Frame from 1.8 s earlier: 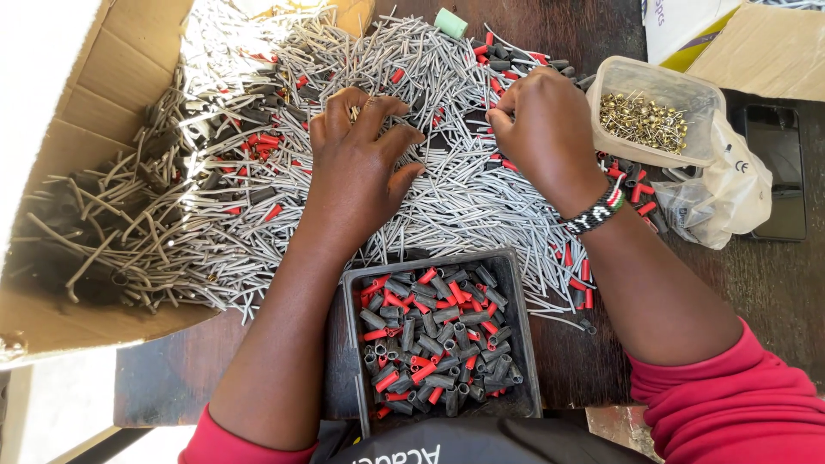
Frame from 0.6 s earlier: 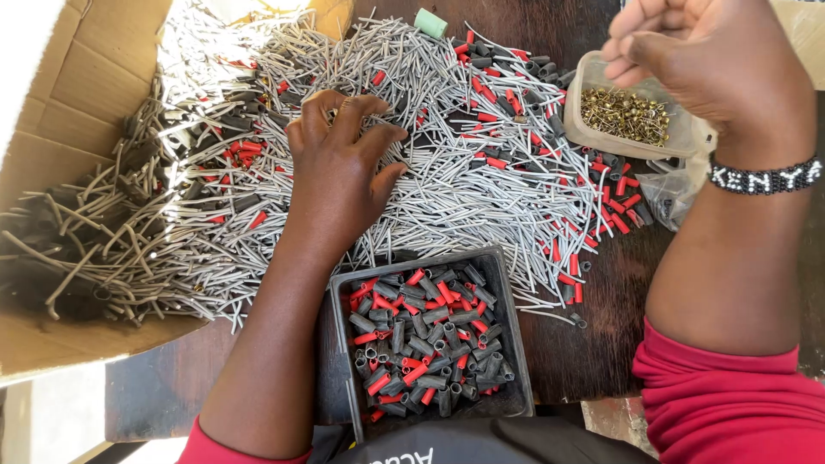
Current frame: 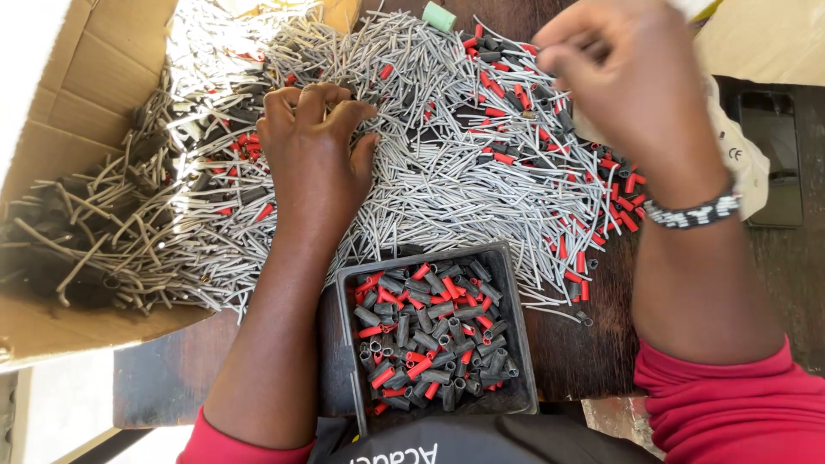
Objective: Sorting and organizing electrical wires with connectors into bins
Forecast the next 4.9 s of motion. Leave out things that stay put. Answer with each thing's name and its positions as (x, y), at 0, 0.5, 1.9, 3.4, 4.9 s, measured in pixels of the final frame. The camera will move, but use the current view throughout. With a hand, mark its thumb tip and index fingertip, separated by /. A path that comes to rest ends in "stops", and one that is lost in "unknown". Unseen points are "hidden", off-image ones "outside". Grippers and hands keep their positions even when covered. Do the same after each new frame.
small bunch of grey wires: hidden hidden hidden (404, 169) (438, 141)
left hand: (372, 140)/(371, 108) (358, 129)/(356, 126) (422, 213)/(401, 160) (405, 179)/(401, 167) (434, 151)/(420, 146)
right hand: (551, 54)/(536, 58) (409, 167)/(403, 134) (453, 181)/(441, 153) (444, 239)/(442, 223) outside

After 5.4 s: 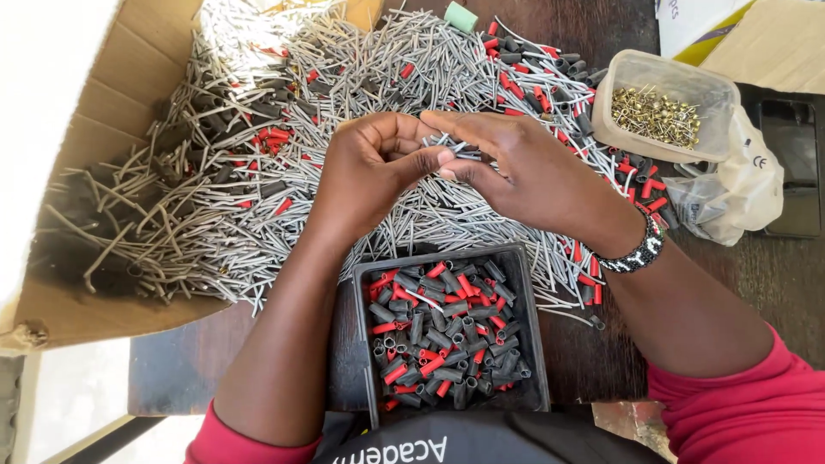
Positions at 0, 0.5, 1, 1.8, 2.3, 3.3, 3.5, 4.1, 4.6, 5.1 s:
small bunch of grey wires: (447, 144) (451, 128) (446, 145) outside outside hidden hidden hidden hidden hidden
small bunch of grey wires: hidden hidden hidden hidden hidden hidden hidden (465, 161) (476, 132) (522, 100)
left hand: (451, 154)/(441, 152) (428, 131)/(438, 118) (437, 130)/(427, 121) (416, 110)/(417, 108) (427, 122)/(427, 115) (393, 148)/(390, 102) (394, 148)/(391, 100) (423, 155)/(432, 127) (454, 152)/(433, 97) (425, 127)/(423, 96)
right hand: (441, 164)/(424, 113) (450, 129)/(430, 119) (449, 133)/(423, 136) outside outside (447, 191)/(447, 124) (446, 193)/(444, 134) (466, 165)/(447, 148) (469, 128)/(469, 112) (531, 94)/(512, 76)

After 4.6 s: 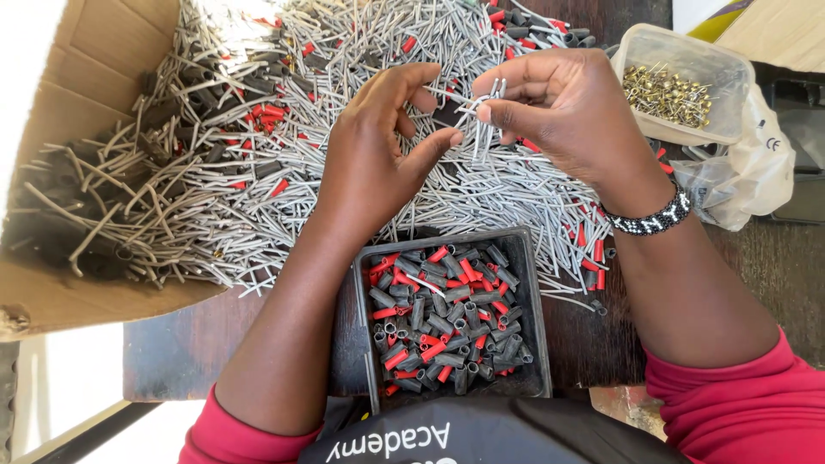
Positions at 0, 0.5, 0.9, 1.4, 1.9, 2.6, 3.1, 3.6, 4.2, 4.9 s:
small bunch of grey wires: (482, 113) (533, 79) outside outside hidden hidden hidden hidden hidden hidden
small bunch of grey wires: hidden hidden hidden hidden hidden hidden (552, 161) (533, 173) (503, 266) (545, 230)
single grey wire: (427, 285) (427, 285) (427, 285) (427, 285) (427, 285) (427, 285) (427, 285) (427, 285) (427, 285) (498, 227)
left hand: (459, 135)/(437, 75) (429, 107)/(427, 74) (429, 136)/(431, 104) (422, 141)/(425, 106) (400, 138)/(398, 87) (408, 129)/(404, 111) (437, 102)/(437, 103) (495, 156)/(496, 159) unknown
right hand: (475, 109)/(475, 92) (543, 72)/(522, 53) outside outside outside (520, 156)/(523, 151) (526, 150)/(526, 156) (535, 144)/(533, 143) (464, 280)/(467, 276) (496, 257)/(516, 260)

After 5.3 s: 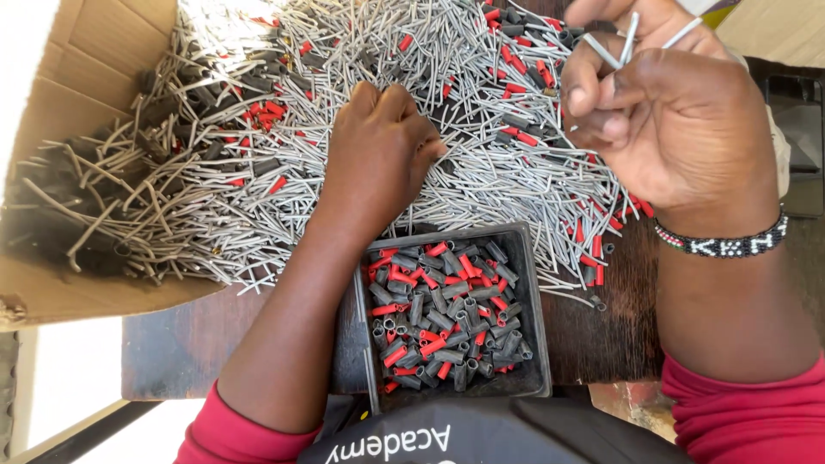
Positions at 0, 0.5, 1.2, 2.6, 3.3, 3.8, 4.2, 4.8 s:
small bunch of grey wires: (628, 46) (519, 116) (524, 116) (490, 156) (511, 96) (517, 103) outside hidden
left hand: (443, 147)/(431, 138) (436, 132)/(434, 129) (452, 167)/(459, 130) (442, 149)/(436, 156) (483, 106)/(473, 95) (491, 113)/(482, 90) (435, 121)/(423, 83) (421, 153)/(404, 124)
right hand: (614, 96)/(578, 35) (469, 131)/(473, 121) (511, 130)/(507, 144) (483, 166)/(501, 164) (486, 116)/(477, 120) (490, 95)/(475, 118) outside outside

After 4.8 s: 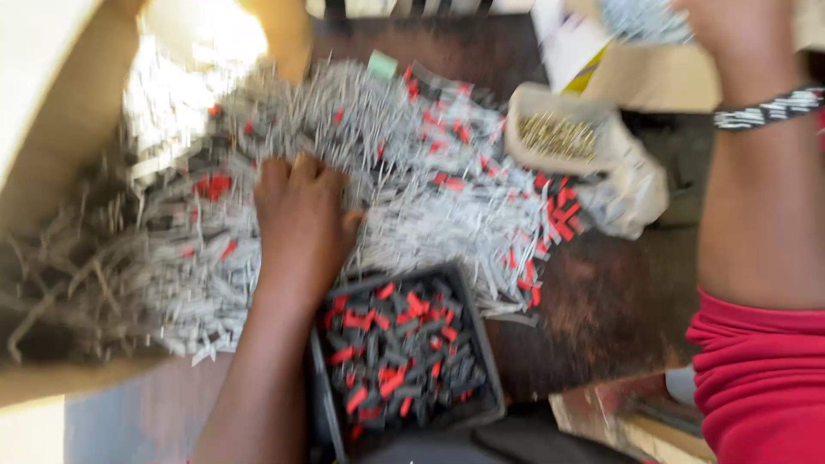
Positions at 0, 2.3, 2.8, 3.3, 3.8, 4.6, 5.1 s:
small bunch of grey wires: hidden hidden (421, 210) (413, 206) (433, 184) (414, 223) (416, 218)
left hand: (357, 217)/(338, 195) (358, 210)/(354, 198) (358, 212)/(357, 212) (355, 224)/(361, 218) (362, 217)/(363, 214) (376, 229)/(375, 224) (447, 395)/(492, 369)

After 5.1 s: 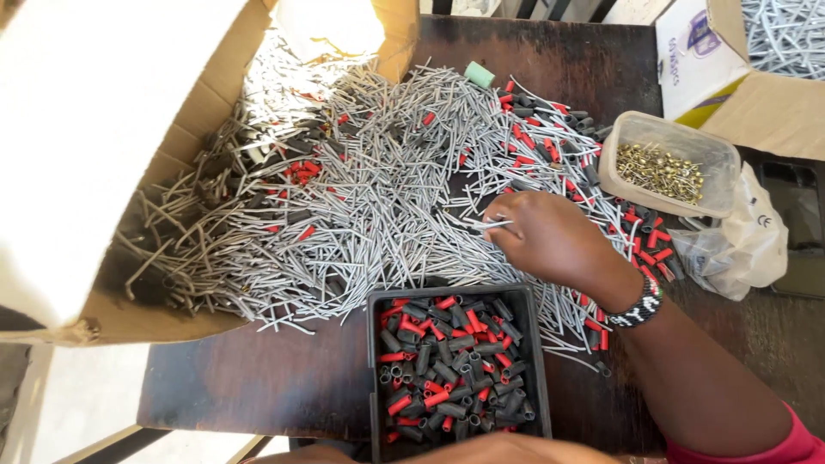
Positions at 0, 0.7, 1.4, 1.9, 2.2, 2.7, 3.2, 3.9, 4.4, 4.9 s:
small bunch of grey wires: (490, 224) (525, 196) (533, 181) (521, 194) (488, 224) (502, 208) (508, 206) (508, 207) (488, 201) (612, 152)
single grey wire: hidden hidden hidden (450, 175) (483, 205) hidden hidden hidden hidden hidden
single grey wire: hidden hidden hidden hidden hidden hidden hidden (399, 125) (481, 167) hidden
left hand: (539, 434)/(582, 414) (404, 243)/(403, 211) (366, 162)/(378, 155) (435, 173)/(442, 164) (476, 208)/(481, 186) (426, 163)/(396, 133) (418, 170)/(397, 138) (375, 137)/(374, 129) (469, 171)/(473, 160) (483, 190)/(484, 172)
right hand: (489, 231)/(488, 216) (532, 190)/(529, 197) (539, 172)/(535, 186) (516, 155)/(494, 181) (494, 159)/(458, 205) (494, 166)/(478, 194) (496, 163)/(479, 188) (495, 167)/(481, 189) (498, 166)/(460, 181) (623, 110)/(615, 117)

